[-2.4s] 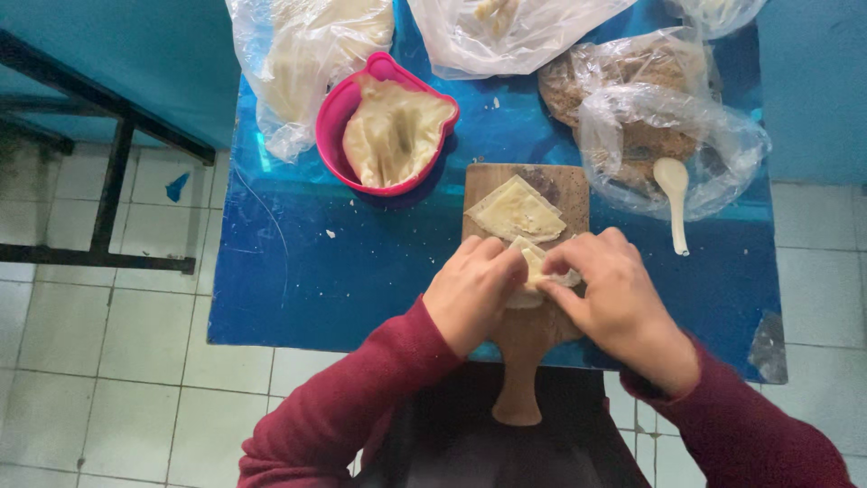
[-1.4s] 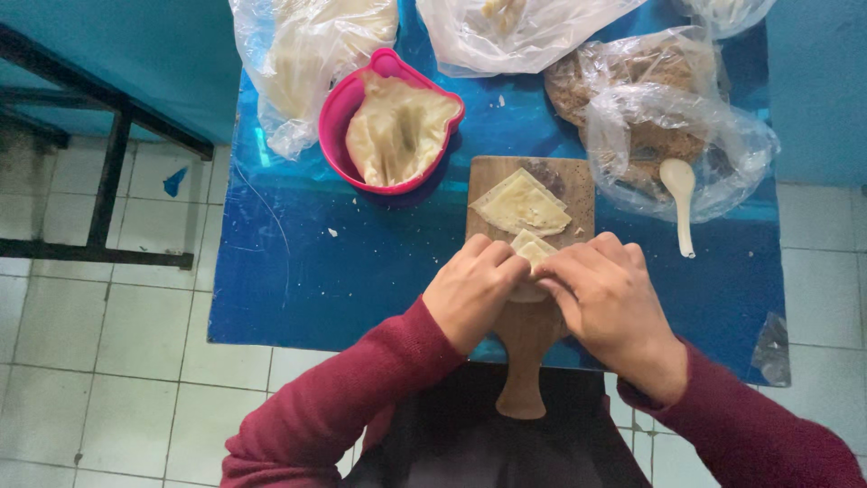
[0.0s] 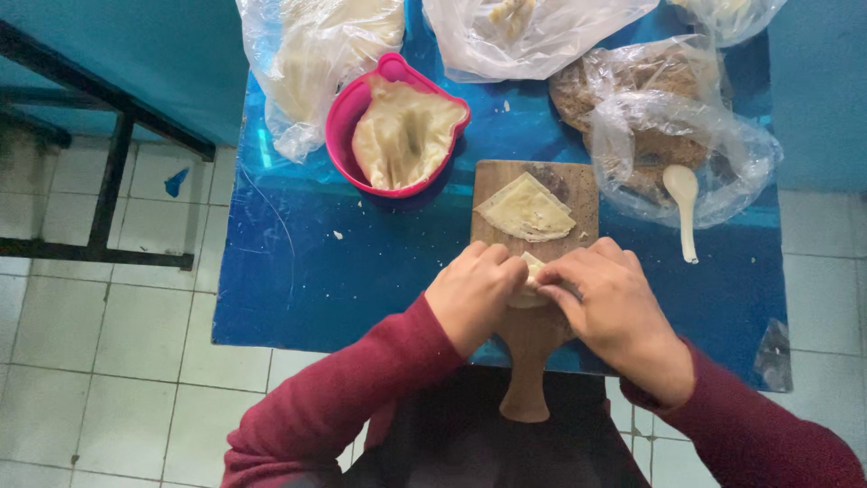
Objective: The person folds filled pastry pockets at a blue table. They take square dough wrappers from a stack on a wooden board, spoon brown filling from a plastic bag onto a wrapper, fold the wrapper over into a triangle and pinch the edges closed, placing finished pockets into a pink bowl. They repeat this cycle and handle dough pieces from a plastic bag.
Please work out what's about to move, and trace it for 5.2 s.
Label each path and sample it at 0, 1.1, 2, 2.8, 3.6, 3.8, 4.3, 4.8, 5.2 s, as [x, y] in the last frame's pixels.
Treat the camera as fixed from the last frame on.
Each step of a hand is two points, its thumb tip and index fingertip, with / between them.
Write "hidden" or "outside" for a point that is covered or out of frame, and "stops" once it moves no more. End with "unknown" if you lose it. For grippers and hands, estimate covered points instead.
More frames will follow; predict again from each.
white plastic spoon: [685, 205] [685, 205] hidden [683, 155] [692, 167] [693, 169] [694, 170] [639, 248] [566, 291]
pale dough wrapper: [528, 297] [528, 297] [532, 281] [581, 269] [531, 301] [528, 305] [615, 266] [534, 290] [530, 289]
left hand: [506, 292]/[513, 283] [512, 291]/[497, 277] [523, 269]/[507, 258] [548, 263]/[572, 210] [507, 305]/[518, 245] [501, 306]/[513, 247] [593, 272]/[596, 198] [506, 297]/[497, 246] [495, 297]/[502, 258]
right hand: [547, 295]/[544, 285] [548, 281]/[540, 258] [635, 177]/[662, 140] [716, 163]/[717, 156] [734, 178]/[722, 178] [738, 180]/[727, 179] [738, 184]/[727, 184] [697, 266]/[678, 266] [612, 316]/[606, 294]

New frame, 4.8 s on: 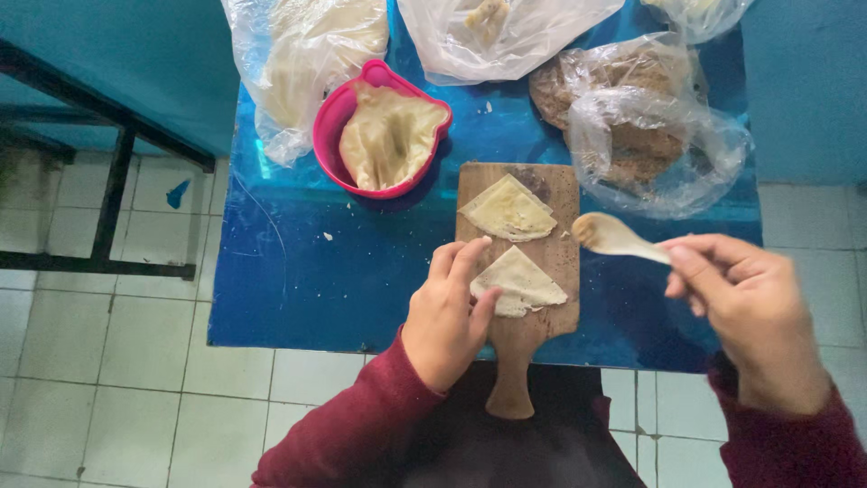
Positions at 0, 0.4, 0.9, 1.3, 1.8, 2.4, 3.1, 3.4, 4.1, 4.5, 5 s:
white plastic spoon: [623, 241] [551, 284] [547, 294] [702, 169] [653, 185] stops
pale dough wrapper: [518, 283] [518, 282] [522, 280] [528, 283] [529, 287] [526, 284] [523, 276] [521, 272] stops
left hand: [494, 292]/[483, 243] [482, 292]/[488, 254] [495, 292]/[501, 255] [510, 286]/[509, 251] [504, 291]/[523, 250] [512, 301]/[529, 257] [512, 303]/[526, 269] [510, 308]/[517, 293] [507, 309]/[509, 296] [510, 286]/[503, 273] [502, 297]/[503, 286]
right hand: [680, 257]/[662, 258] [597, 308]/[591, 286] [615, 332]/[587, 303] [723, 201]/[728, 196] [553, 305]/[564, 292] [542, 299]/[549, 278] [540, 307]/[550, 285] [536, 314]/[538, 288] [544, 308]/[541, 288] [532, 285]/[539, 280] [538, 302]/[529, 282]

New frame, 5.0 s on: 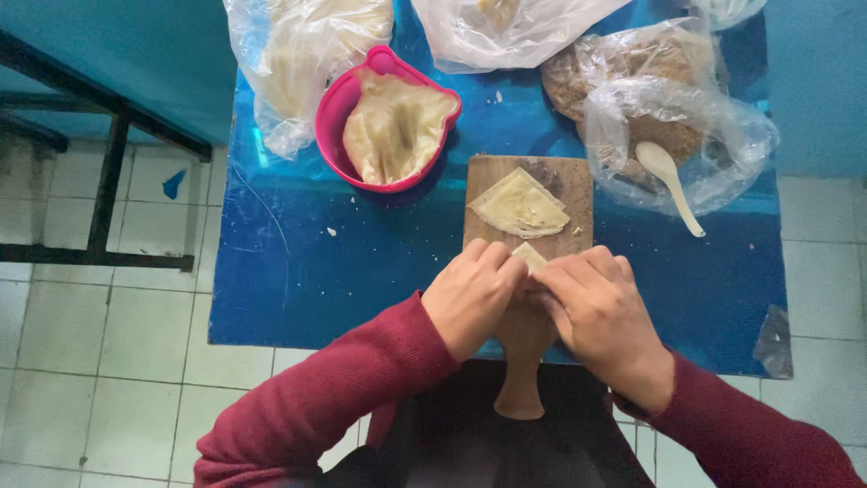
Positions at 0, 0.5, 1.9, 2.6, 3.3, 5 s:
pale dough wrapper: [528, 262] [531, 257] [527, 262] [530, 256] [528, 237] hidden
large plastic bag of pastry rolls: [511, 20] [511, 20] [511, 20] [511, 20] [511, 20] outside
left hand: [510, 294]/[511, 282] [511, 264]/[515, 263] [511, 281]/[512, 272] [512, 277]/[521, 260] [468, 206]/[483, 190] outside
right hand: [547, 300]/[538, 279] [544, 269]/[545, 258] [542, 283]/[537, 273] [542, 271]/[538, 261] [544, 253]/[538, 236] [622, 6]/outside

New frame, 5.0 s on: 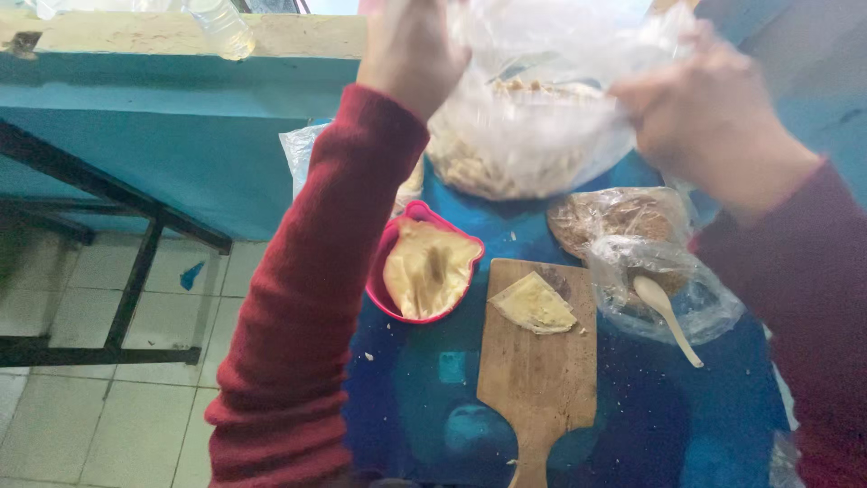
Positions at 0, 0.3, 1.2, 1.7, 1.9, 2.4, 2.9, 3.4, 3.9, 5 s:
white plastic spoon: [664, 312] [664, 312] [664, 312] [664, 312] [669, 311] [678, 292] [694, 297] [602, 363] [558, 385] [661, 303]
yellowish dough wrapper: [534, 304] [534, 304] [534, 304] [534, 304] [527, 291] [551, 282] [531, 340] [529, 340] [535, 343] [535, 350]
large plastic bag of pastry rolls: [532, 103] [551, 172] [547, 159] stops
left hand: [473, 64]/[476, 14] [479, 185]/[485, 113] [492, 178]/[481, 107] [518, 295]/[502, 284] [514, 298]/[495, 283] [554, 307]/[541, 290] [512, 366]/[515, 345] [508, 370]/[497, 360] [512, 373]/[507, 360] [522, 374]/[517, 349]
right hand: [604, 178]/[598, 129] [554, 150]/[550, 141] [583, 168]/[568, 146] [670, 352]/[700, 332] [677, 348]/[696, 323] [709, 294]/[705, 289] [743, 307]/[734, 306] [653, 371]/[642, 365] [609, 415]/[594, 400] [694, 310]/[688, 308]

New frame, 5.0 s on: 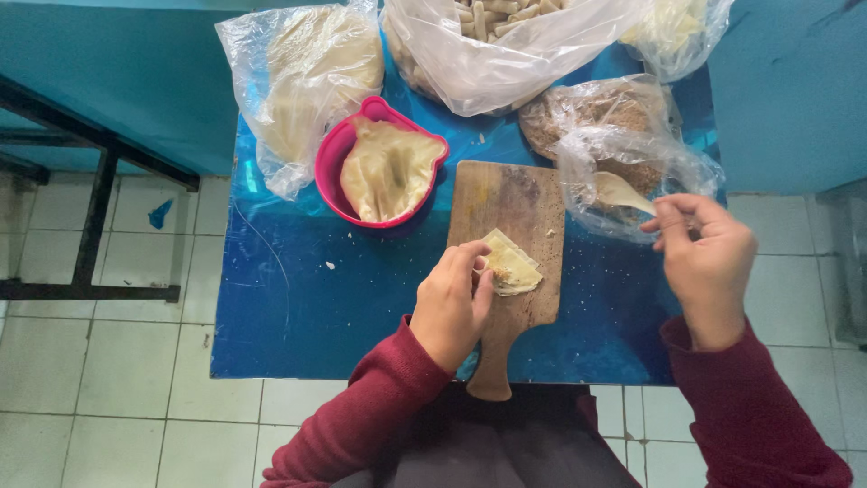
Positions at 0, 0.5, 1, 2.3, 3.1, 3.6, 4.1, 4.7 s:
white plastic spoon: [630, 198] [571, 252] [531, 272] [631, 216] stops
yellowish dough wrapper: [508, 263] [507, 263] [504, 262] [503, 259] [499, 256] [497, 250] stops
left hand: [488, 274]/[483, 249] [485, 274]/[477, 248] [484, 279]/[479, 248] [483, 290]/[496, 270] [489, 281]/[488, 271] [481, 284]/[489, 270] [473, 282]/[489, 265] [485, 276]/[487, 266]
right hand: [662, 204]/[657, 203] [622, 263]/[615, 256] [594, 304]/[578, 293] [523, 284]/[525, 273] [511, 279]/[517, 273] [515, 279]/[508, 265] [507, 286]/[504, 266] [508, 275]/[505, 267]

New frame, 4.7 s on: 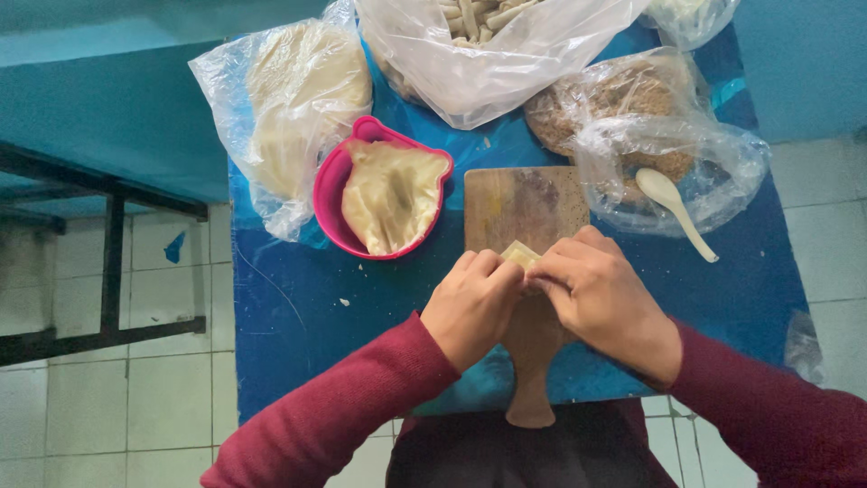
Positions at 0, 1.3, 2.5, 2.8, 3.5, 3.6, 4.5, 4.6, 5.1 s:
yellowish dough wrapper: [520, 258] [519, 252] [516, 246] [511, 245] [512, 237] [513, 254] [404, 191] [421, 205] [440, 226]
left hand: [515, 290]/[516, 279] [499, 277]/[508, 268] [493, 278]/[507, 247] [507, 273]/[499, 248] [525, 261]/[528, 244] [519, 262]/[516, 249] [409, 211]/[417, 190] [420, 222]/[430, 205] [429, 237]/[444, 232]
right hand: [541, 285]/[536, 278] [537, 277]/[531, 270] [545, 266]/[520, 247] [543, 257]/[519, 231] [535, 235]/[536, 213] [517, 216]/[507, 198] [467, 228]/[442, 215] [479, 229]/[444, 215] [508, 220]/[452, 223]

